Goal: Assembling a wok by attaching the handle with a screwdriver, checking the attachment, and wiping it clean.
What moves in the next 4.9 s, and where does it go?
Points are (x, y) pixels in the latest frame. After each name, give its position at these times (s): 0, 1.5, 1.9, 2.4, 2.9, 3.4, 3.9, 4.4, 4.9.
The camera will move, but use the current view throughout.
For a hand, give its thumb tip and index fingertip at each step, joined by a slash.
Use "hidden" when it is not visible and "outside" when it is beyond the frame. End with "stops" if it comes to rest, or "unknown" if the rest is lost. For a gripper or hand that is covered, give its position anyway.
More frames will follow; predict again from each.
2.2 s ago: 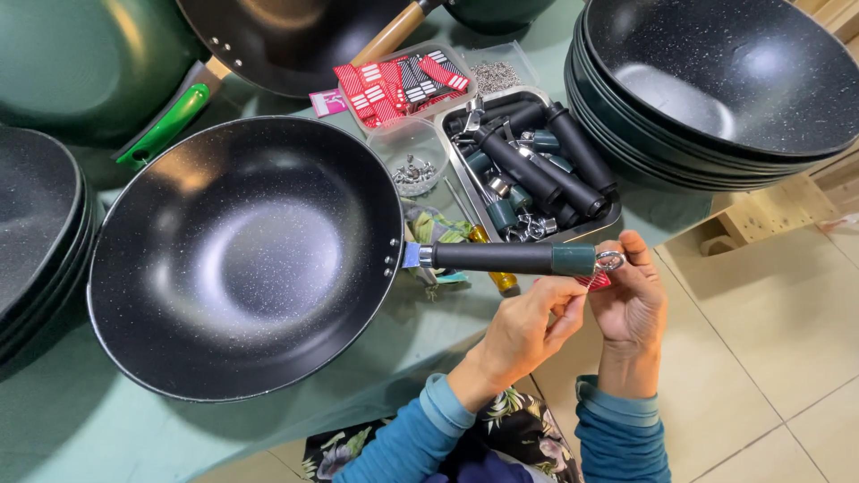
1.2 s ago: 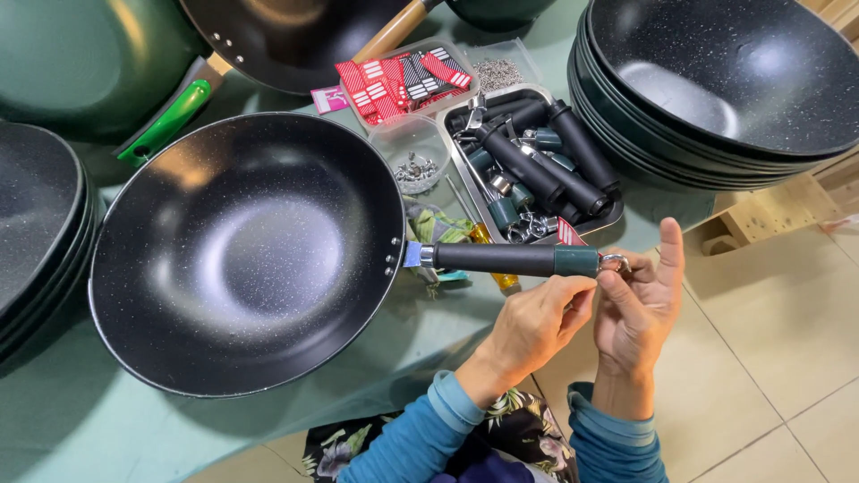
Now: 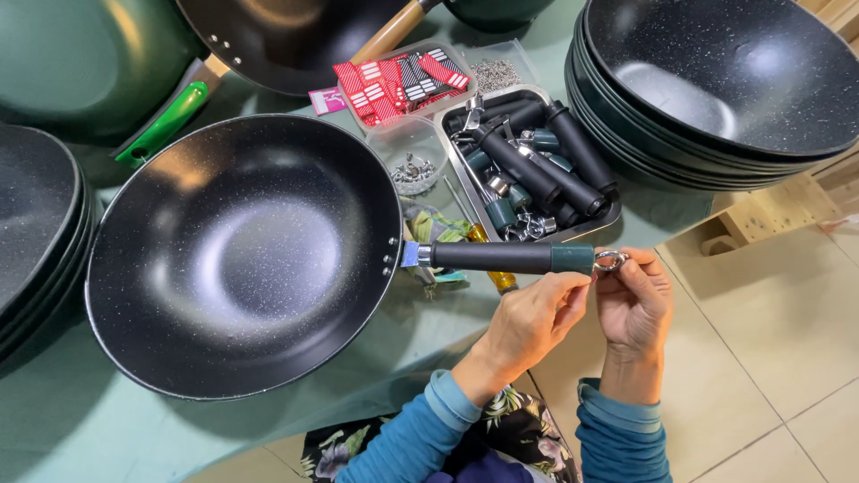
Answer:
left hand: (577, 286)/(586, 283) (581, 286)/(588, 284) (604, 293)/(605, 294) (610, 269)/(628, 262) (601, 262)/(630, 246) (602, 262)/(637, 237) (607, 265)/(626, 235) (601, 270)/(605, 216) (597, 270)/(600, 216)
right hand: (625, 263)/(622, 250) (614, 266)/(618, 256) (622, 267)/(633, 263) (624, 257)/(626, 243) (619, 263)/(635, 259) (623, 268)/(637, 261) (624, 262)/(628, 260) (609, 262)/(619, 263) (610, 269)/(618, 263)

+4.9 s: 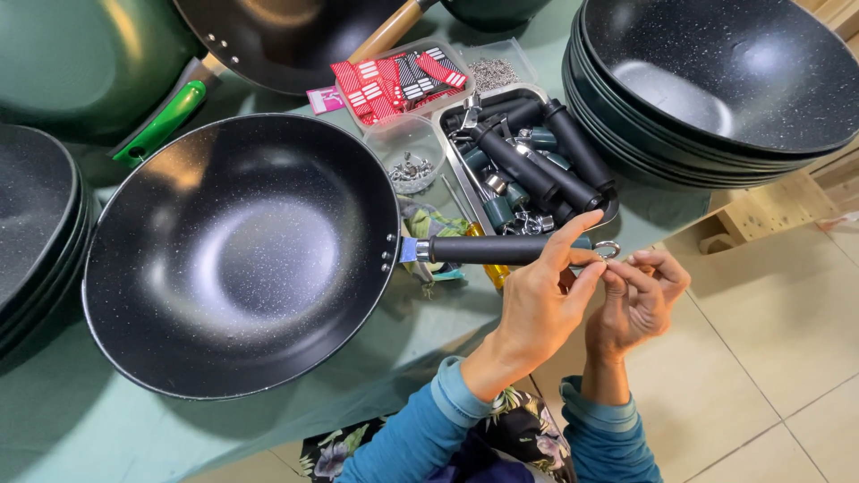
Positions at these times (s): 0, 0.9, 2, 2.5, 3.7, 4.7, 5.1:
green patterned cloth: (434, 232) (434, 232) (434, 232) (434, 232) (414, 227) (457, 252) (454, 259)
left hand: (593, 267)/(596, 213) (595, 267)/(640, 235) (598, 260)/(623, 230) (597, 259)/(611, 246) (411, 285)/(411, 279) (424, 256)/(443, 238) (422, 260)/(439, 251)
right hand: (606, 266)/(614, 260) (606, 264)/(617, 262) (617, 266)/(615, 261) (617, 266)/(615, 261) (406, 272)/(418, 214) (456, 279)/(451, 232) (475, 280)/(446, 240)

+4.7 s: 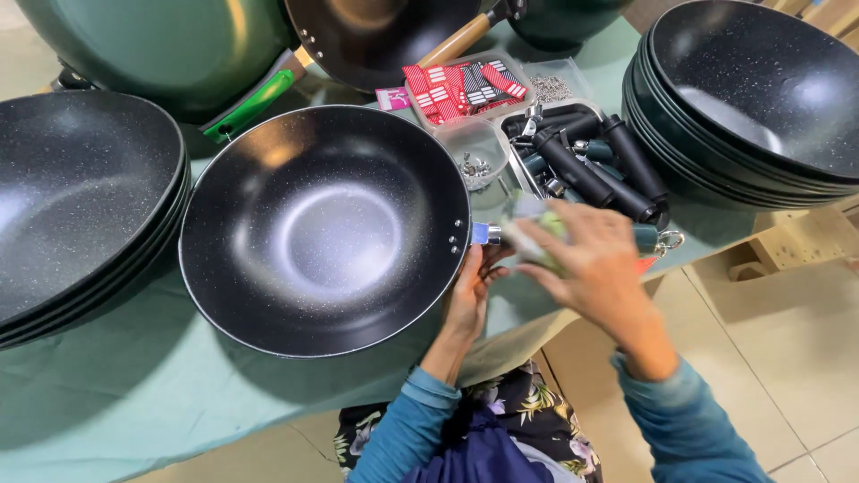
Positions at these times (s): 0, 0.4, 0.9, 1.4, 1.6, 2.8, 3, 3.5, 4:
green patterned cloth: (537, 233) (531, 241) (494, 235) (591, 230) (523, 226) (529, 241) (589, 229) (483, 236) (584, 245)
left hand: (477, 248)/(494, 234) (472, 253)/(486, 246) (467, 252)/(482, 247) (465, 251)/(488, 247) (464, 251)/(487, 249) (468, 253)/(473, 241) stops
right hand: (517, 265)/(519, 221) (533, 269)/(513, 228) (497, 260)/(487, 221) (588, 267)/(567, 220) (526, 264)/(506, 222) (564, 267)/(515, 221) (583, 266)/(573, 219) (494, 256)/(475, 221) (585, 256)/(565, 225)

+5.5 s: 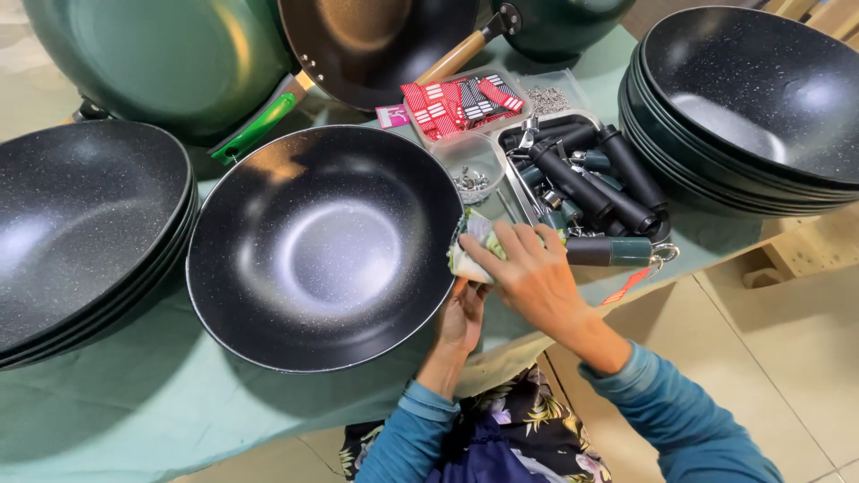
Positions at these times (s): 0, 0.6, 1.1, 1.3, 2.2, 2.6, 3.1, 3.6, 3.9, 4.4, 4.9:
black speckled wok with black and green handle: (326, 248) (326, 248) (328, 245) (331, 243) (339, 239) (339, 232) (366, 258) (389, 264) (388, 269) (383, 267) (376, 258)
red and white hang tag: (628, 284) (628, 284) (628, 284) hidden hidden hidden outside outside outside outside outside
green patterned cloth: (479, 250) (590, 240) (499, 256) (578, 268) (506, 339) (445, 280) (394, 325) (355, 247) (426, 316) (289, 263) (243, 317)
left hand: (466, 269)/(472, 256) (471, 266)/(479, 258) (469, 271)/(476, 262) (471, 275)/(474, 263) (447, 307)/(474, 304) (345, 378)/(353, 352) (191, 404)/(210, 365) (184, 341)/(207, 329) (187, 340)/(196, 332) (199, 342)/(198, 314) (212, 334)/(217, 315)
right hand: (491, 264)/(465, 239) (582, 272)/(582, 232) (507, 276)/(492, 238) (572, 293)/(566, 258) (524, 378)/(503, 342) (422, 289)/(441, 264) (404, 328)/(410, 317) (370, 254)/(351, 252) (416, 306)/(395, 313) (309, 267)/(278, 244) (248, 327)/(226, 301)

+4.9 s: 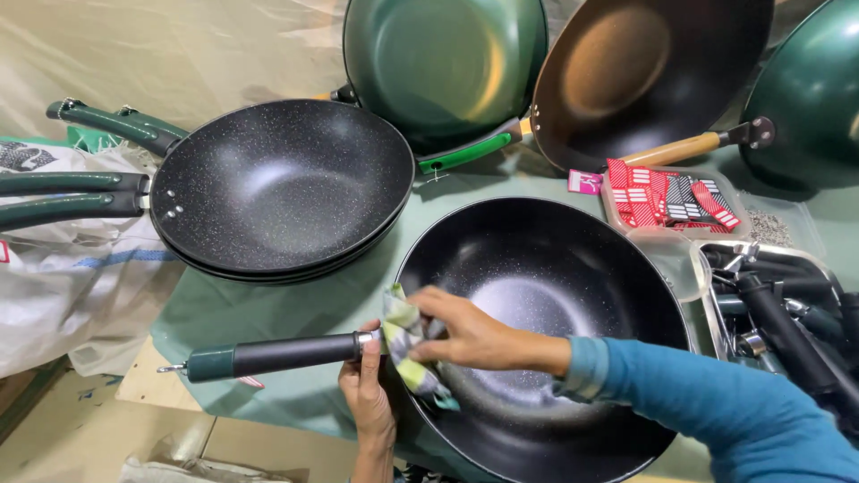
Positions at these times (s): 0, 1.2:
green patterned cloth: (411, 346) (568, 202)
right hand: (413, 358)/(401, 324) (569, 240)/(537, 210)

